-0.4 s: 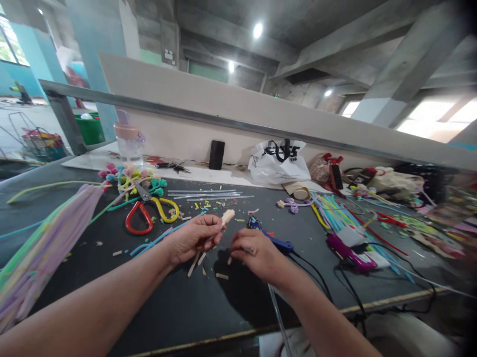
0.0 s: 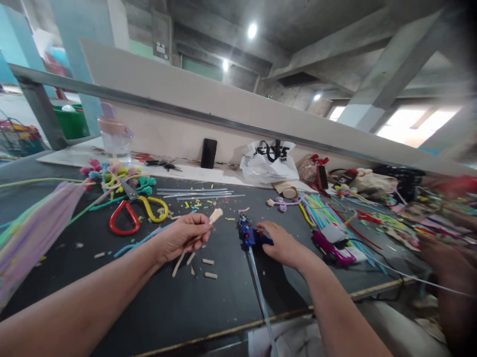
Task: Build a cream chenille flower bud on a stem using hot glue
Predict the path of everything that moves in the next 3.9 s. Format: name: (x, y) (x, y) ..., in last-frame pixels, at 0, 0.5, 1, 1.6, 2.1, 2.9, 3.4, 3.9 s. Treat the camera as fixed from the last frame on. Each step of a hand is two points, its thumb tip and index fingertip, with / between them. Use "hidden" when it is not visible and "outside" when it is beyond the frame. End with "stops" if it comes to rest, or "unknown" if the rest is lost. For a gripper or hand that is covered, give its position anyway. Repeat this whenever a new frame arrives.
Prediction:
cream chenille bud on a stem: (215, 215) (219, 218) (216, 214) (217, 214) (214, 211) (221, 226) (226, 241) (228, 242)
blue hot glue gun: (249, 235) (275, 217) (252, 243) (247, 243) (248, 243) (253, 237) (251, 237) (245, 239)
short cream chenille piece: (233, 253) (251, 248) hidden hidden hidden hidden (229, 246) hidden
left hand: (213, 226)/(206, 230) (215, 228)/(209, 232) (214, 225)/(208, 226) (215, 225)/(209, 227) (213, 222)/(205, 227) (216, 233)/(210, 238) (222, 247)/(219, 252) (223, 248)/(218, 252)
right hand: (268, 243)/(256, 228) (263, 228)/(262, 222) (247, 250)/(250, 252) (245, 253)/(249, 253) (248, 252)/(248, 248) (266, 248)/(259, 238) (242, 241)/(231, 238) (238, 241)/(235, 244)

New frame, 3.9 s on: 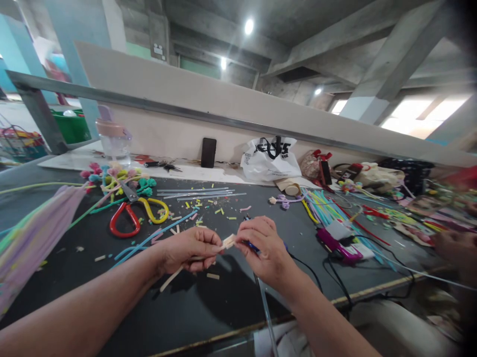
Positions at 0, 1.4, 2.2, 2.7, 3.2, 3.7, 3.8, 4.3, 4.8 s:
cream chenille bud on a stem: (229, 242) (227, 250) (217, 220) (218, 227) (222, 237) (223, 238) stops
short cream chenille piece: hidden hidden (207, 261) (232, 233) hidden hidden hidden hidden hidden
left hand: (224, 249)/(219, 253) (224, 255)/(218, 262) (215, 227)/(214, 236) (216, 235)/(211, 240) (218, 246)/(219, 245) (221, 245)/(219, 248) (221, 244)/(219, 249) (224, 240)/(219, 248) (223, 241)/(214, 243)
right hand: (239, 241)/(237, 244) (236, 252)/(234, 255) (220, 255)/(216, 258) (239, 235)/(235, 241) (242, 241)/(228, 244) (240, 240)/(227, 245) (239, 241)/(227, 245) (228, 238)/(225, 235) (223, 241)/(225, 239)

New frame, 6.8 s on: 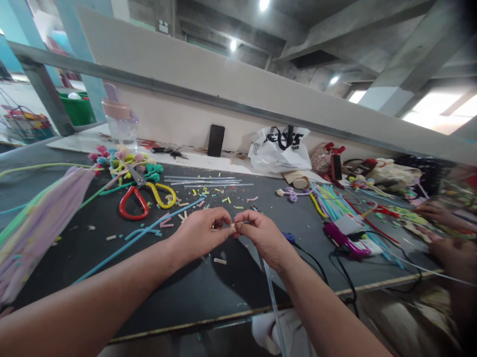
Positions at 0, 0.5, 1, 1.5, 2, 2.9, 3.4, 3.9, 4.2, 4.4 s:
left hand: (230, 229)/(231, 230) (229, 231)/(230, 234) (233, 220)/(223, 229) (234, 223)/(227, 227) (234, 225)/(230, 226) (235, 226)/(230, 225) (233, 228)/(228, 237) (230, 229)/(233, 229) (230, 231)/(231, 238) (228, 230)/(225, 242)
right hand: (234, 226)/(236, 223) (233, 228)/(235, 225) (246, 217)/(241, 209) (239, 226)/(239, 223) (236, 226)/(239, 225) (233, 227)/(235, 223) (235, 234)/(236, 230) stops

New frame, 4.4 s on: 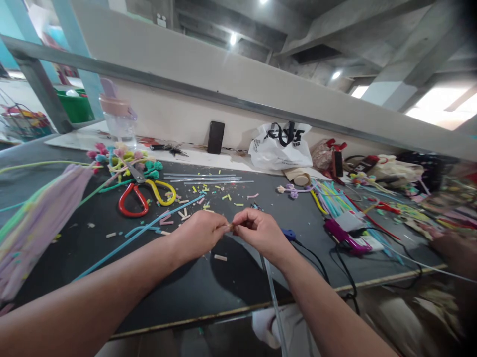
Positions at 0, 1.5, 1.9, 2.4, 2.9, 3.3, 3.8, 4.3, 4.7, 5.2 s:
cream chenille bud on a stem: (230, 227) (233, 225) (235, 221) (236, 214) (237, 212) (236, 211) (237, 216) (234, 208) (232, 215) (215, 185)
left hand: (228, 227)/(225, 239) (237, 224)/(226, 236) (232, 227)/(224, 232) (226, 220)/(225, 224) (229, 220)/(227, 225) (223, 218)/(223, 224) (224, 222)/(224, 228) (232, 215)/(226, 221) (233, 214)/(224, 223) (212, 190)/(204, 199)
right hand: (234, 228)/(235, 226) (241, 227)/(239, 226) (241, 227)/(238, 217) (247, 210)/(244, 206) (236, 216)/(239, 209) (235, 216)/(237, 208) (234, 218)/(236, 215) (248, 208)/(242, 202) (236, 212)/(234, 212) (238, 213)/(234, 214)

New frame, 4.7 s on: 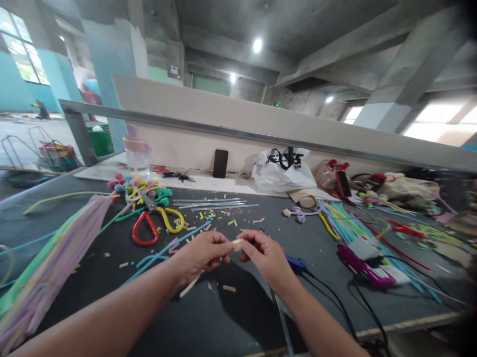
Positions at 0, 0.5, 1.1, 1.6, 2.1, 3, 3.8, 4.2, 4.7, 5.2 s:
cream chenille bud on a stem: (237, 244) (220, 214) (222, 223) (233, 237) (225, 228) (229, 227) (232, 230) (231, 230) stops
blue hot glue gun: (291, 262) (291, 262) (291, 262) (291, 262) (268, 251) (263, 260) (259, 261) stops
short cream chenille piece: hidden hidden (227, 252) (238, 243) (254, 261) stops
left hand: (238, 244)/(229, 253) (218, 220)/(210, 228) (221, 226)/(212, 235) (230, 240)/(224, 244) (223, 233)/(216, 238) (226, 233)/(221, 239) (227, 236)/(222, 242) stops
right hand: (240, 242)/(239, 241) (243, 241)/(239, 242) (233, 252)/(229, 255) (245, 244)/(243, 247) (278, 253)/(267, 244) (261, 269)/(260, 263) (261, 269)/(265, 273) stops

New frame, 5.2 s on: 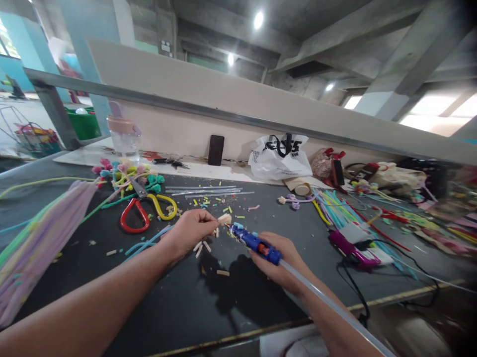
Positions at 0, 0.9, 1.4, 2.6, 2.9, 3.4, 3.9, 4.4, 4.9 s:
cream chenille bud on a stem: (224, 219) (226, 220) (222, 214) (230, 232) stops
blue hot glue gun: (256, 244) (280, 234) stops
left hand: (221, 223)/(215, 229) (223, 223)/(214, 229) (220, 218)/(213, 224) (225, 236)/(222, 241) (228, 233)/(220, 241) (229, 230)/(220, 236) (230, 233)/(221, 239) (228, 236)/(222, 240) (225, 233)/(222, 239)
right hand: (255, 253)/(258, 258) (273, 234)/(264, 229) (249, 241)/(248, 245) (245, 233)/(236, 238) (244, 235)/(235, 240) (240, 230)/(239, 228) (231, 235)/(236, 233) stops

